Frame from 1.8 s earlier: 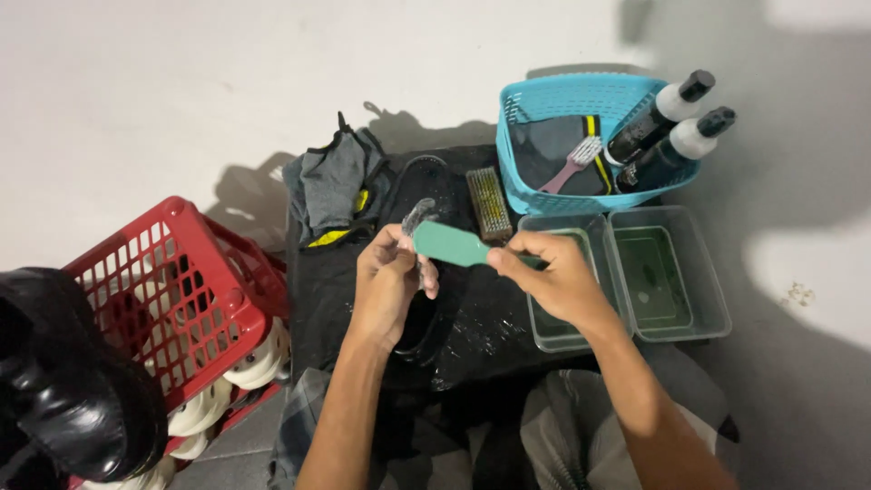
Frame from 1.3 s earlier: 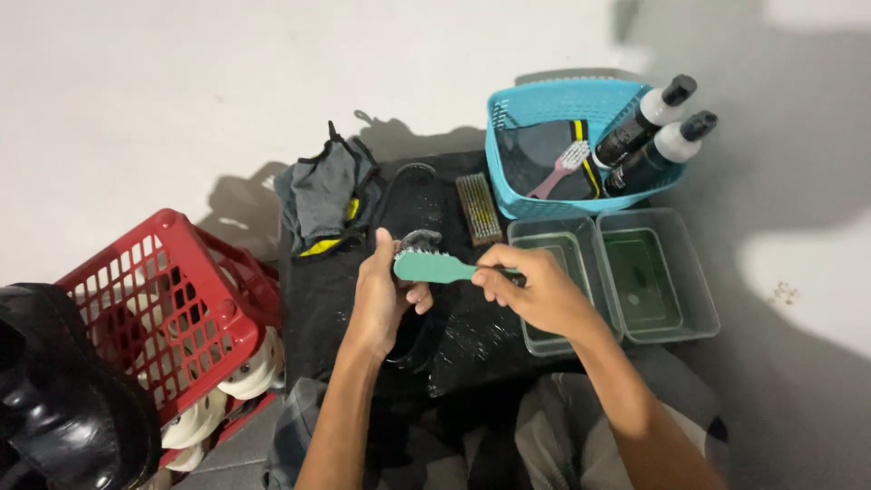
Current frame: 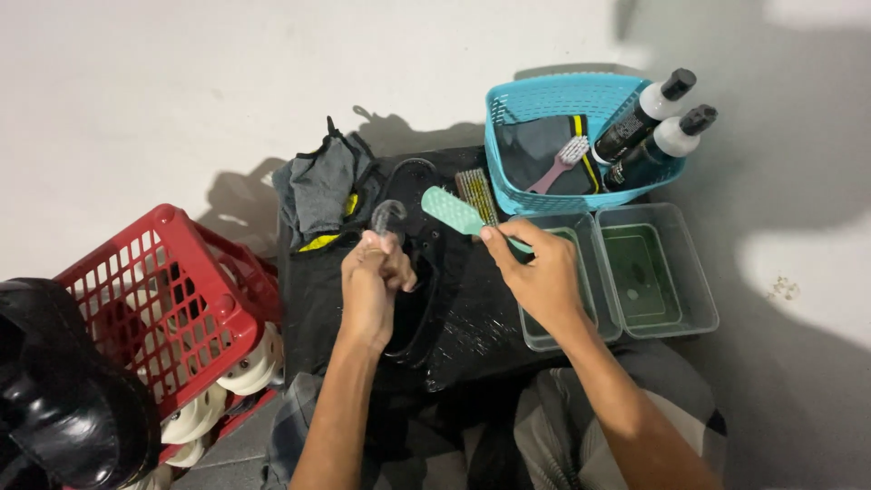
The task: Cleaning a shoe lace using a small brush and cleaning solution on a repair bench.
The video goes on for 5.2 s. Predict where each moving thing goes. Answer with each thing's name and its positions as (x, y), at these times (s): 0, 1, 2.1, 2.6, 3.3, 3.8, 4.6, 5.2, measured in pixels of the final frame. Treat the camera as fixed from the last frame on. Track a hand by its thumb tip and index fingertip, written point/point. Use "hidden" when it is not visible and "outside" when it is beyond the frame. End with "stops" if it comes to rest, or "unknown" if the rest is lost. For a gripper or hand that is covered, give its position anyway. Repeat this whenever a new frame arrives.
green scrub brush: (474, 225) (472, 230) (482, 219) (467, 242) (441, 255) (457, 242) (474, 227) (472, 241)
dark bundled shoelace: (386, 220) (410, 223) (418, 232) (364, 255) (391, 261) (410, 235) (436, 245) (433, 249)
left hand: (371, 232)/(390, 252) (405, 231)/(429, 253) (424, 246)/(443, 256) (397, 245)/(393, 269) (366, 226)/(396, 226) (415, 238)/(419, 226) (434, 249)/(449, 269) (434, 262)/(446, 261)
right hand: (486, 226)/(488, 241) (485, 238)/(484, 253) (500, 228)/(502, 250) (486, 243)/(490, 264) (465, 264)/(462, 276) (477, 260)/(474, 272) (494, 244)/(485, 251) (482, 248)/(481, 270)

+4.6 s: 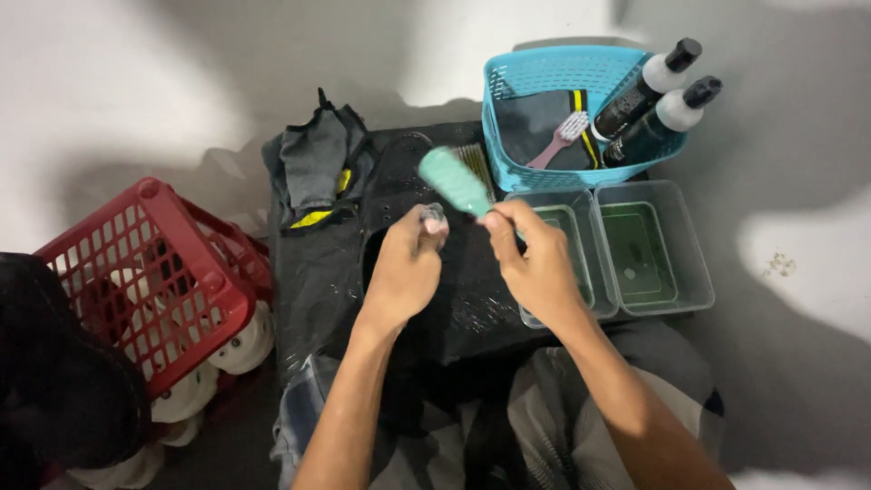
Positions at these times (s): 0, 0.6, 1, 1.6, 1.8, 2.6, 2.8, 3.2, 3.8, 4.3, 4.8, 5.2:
green scrub brush: (472, 199) (470, 213) (475, 205) (477, 202) (488, 194) (488, 191) (465, 218) (466, 214) (469, 215) (469, 222) (472, 209) (473, 206)
dark bundled shoelace: (433, 218) (430, 222) (434, 221) (424, 220) (427, 214) (417, 219) (402, 226) (395, 212) (391, 198) (399, 203) (406, 220) (415, 218)
left hand: (431, 222)/(446, 243) (430, 235)/(442, 235) (435, 221)/(447, 228) (432, 212)/(443, 219) (442, 213)/(442, 215) (434, 217)/(425, 204) (419, 211)/(417, 196) (400, 202)/(410, 199) (388, 202)/(389, 198) (407, 208)/(403, 212) (412, 220)/(393, 250) (417, 210)/(403, 244)
right hand: (493, 217)/(484, 224) (481, 220)/(480, 243) (487, 211)/(495, 242) (481, 221)/(496, 241) (498, 206)/(501, 233) (494, 206)/(498, 222) (474, 231)/(474, 247) (474, 224)/(476, 244) (477, 230)/(482, 246) (477, 229)/(476, 251) (484, 226)/(479, 251) (484, 225)/(479, 247)

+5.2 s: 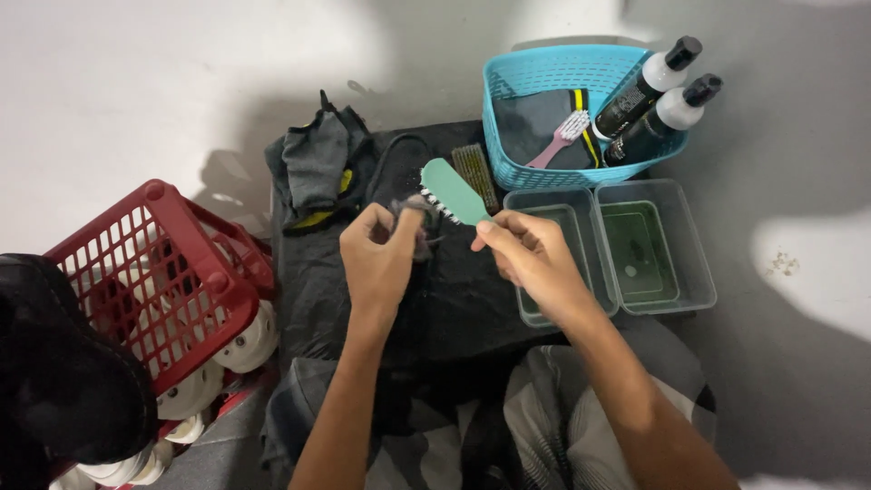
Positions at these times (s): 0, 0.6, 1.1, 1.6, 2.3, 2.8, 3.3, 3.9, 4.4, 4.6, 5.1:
green scrub brush: (470, 206) (471, 205) (472, 205) (462, 216) (443, 203) (448, 197) (439, 208) (466, 197) (443, 236) (446, 223) (446, 213)
dark bundled shoelace: (412, 218) (397, 199) (365, 217) (377, 192) (430, 220) (421, 217) (402, 220) (389, 204) (378, 202) (378, 203) (408, 224)
left hand: (415, 210)/(401, 243) (395, 200)/(389, 190) (395, 201)/(404, 207) (372, 188)/(385, 229) (429, 222)/(421, 238) (405, 195)/(432, 209) (396, 197)/(412, 219) (374, 202)/(387, 211) (383, 211)/(370, 211) (391, 221)/(379, 191) (420, 226)/(432, 238)
right hand: (481, 224)/(476, 246) (482, 222)/(477, 246) (482, 225)/(480, 250) (468, 231)/(471, 254) (452, 227)/(441, 220) (460, 220)/(448, 212) (454, 229)/(438, 215) (480, 221)/(457, 232) (462, 247)/(460, 270) (465, 239)/(460, 262) (460, 225)/(459, 247)

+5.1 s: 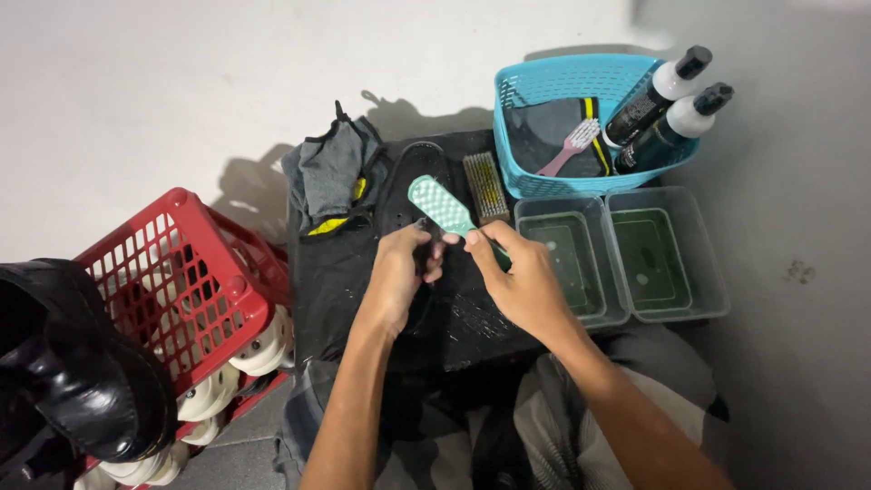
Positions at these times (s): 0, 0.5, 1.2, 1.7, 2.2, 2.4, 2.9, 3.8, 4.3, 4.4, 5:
green scrub brush: (457, 220) (475, 212) (492, 199) (474, 217) (485, 203) (486, 209) (475, 216) (485, 214) (484, 203) (474, 210) (468, 213)
dark bundled shoelace: (421, 231) (418, 213) (428, 201) (420, 201) (432, 213) (425, 212) (422, 208) (421, 211) (422, 220) (416, 217) (402, 226)
left hand: (432, 233)/(444, 245) (406, 207)/(423, 239) (428, 217)/(429, 199) (428, 209)/(434, 204) (429, 216)/(439, 227) (416, 220)/(431, 235) (430, 218)/(439, 221) (426, 215)/(434, 225) (420, 227)/(429, 227) (415, 223)/(426, 222) (410, 203)/(412, 233)
right hand: (471, 232)/(471, 254) (494, 227)/(484, 238) (511, 220)/(504, 227) (497, 225)/(492, 246) (498, 211)/(498, 226) (501, 216)/(500, 235) (488, 214)/(487, 246) (503, 220)/(500, 246) (503, 216)/(494, 238) (494, 222)/(488, 240) (488, 223)/(479, 239)

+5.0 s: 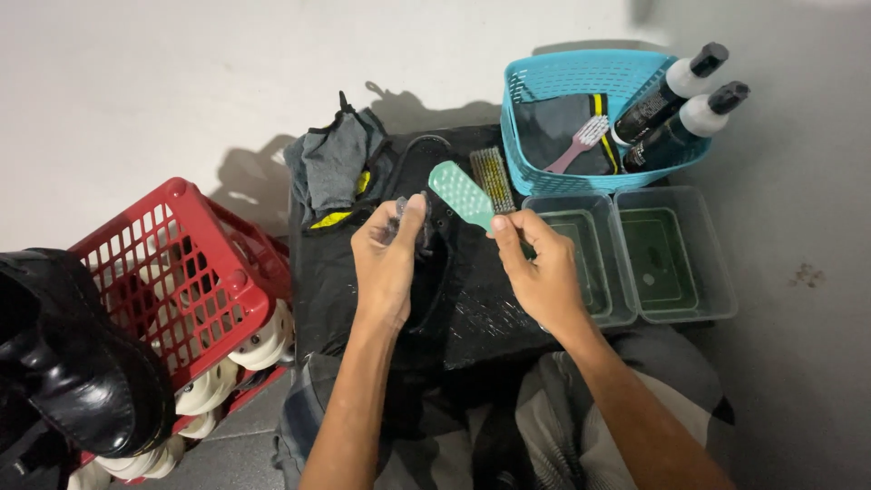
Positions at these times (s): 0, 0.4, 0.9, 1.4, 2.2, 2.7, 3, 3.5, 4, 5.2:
green scrub brush: (479, 211) (478, 214) (496, 200) (479, 214) (446, 261) (456, 238) (444, 281) (457, 234) (449, 238) (439, 281)
dark bundled shoelace: (411, 223) (415, 225) (434, 214) (432, 216) (386, 234) (372, 236) (361, 233) (372, 236) (402, 249) (381, 236)
left hand: (420, 200)/(422, 230) (408, 208)/(424, 207) (420, 215)/(442, 245) (424, 219)/(439, 247) (381, 201)/(400, 214) (355, 187)/(366, 210) (339, 182)/(354, 206) (349, 185)/(371, 202) (385, 189)/(400, 206) (388, 197)/(389, 215)
right hand: (500, 222)/(490, 238) (499, 217)/(492, 241) (512, 213)/(503, 225) (496, 218)/(498, 235) (459, 262)/(484, 303) (470, 235)/(491, 280) (450, 273)/(480, 307) (469, 231)/(501, 279) (462, 235)/(496, 282) (445, 269)/(490, 296)

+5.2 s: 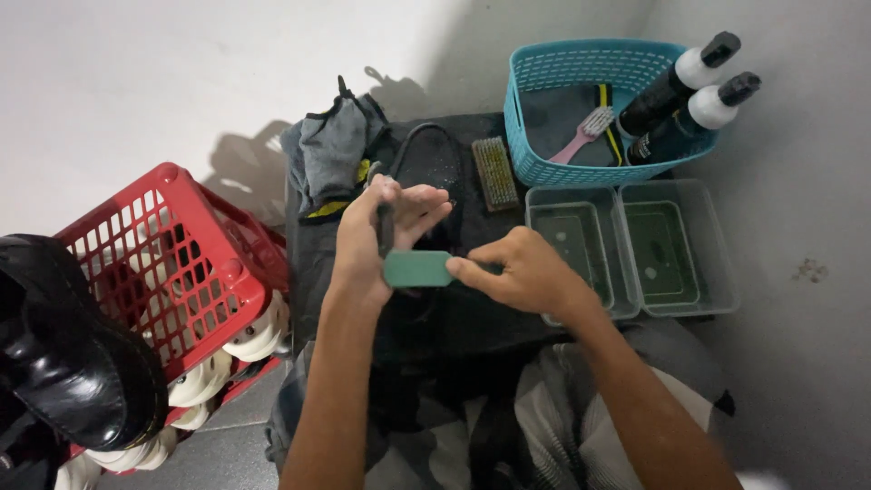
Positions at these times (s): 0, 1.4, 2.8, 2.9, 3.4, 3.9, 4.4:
green scrub brush: (444, 269) (465, 255) (431, 227) (429, 228) (462, 201) (478, 187) (484, 180)
dark bundled shoelace: (384, 222) (396, 218) (378, 194) (374, 190) (413, 208) (434, 192) (440, 191)
left hand: (391, 181)/(392, 200) (398, 180)/(407, 200) (373, 177)/(401, 185) (376, 173)/(396, 182) (417, 193)/(432, 220) (429, 192)/(442, 222) (438, 201)/(458, 211)
right hand: (451, 257)/(496, 285) (472, 249)/(514, 276) (436, 254)/(445, 265) (437, 254)/(450, 274) (475, 206)/(475, 230) (494, 200)/(497, 225) (497, 195)/(502, 221)

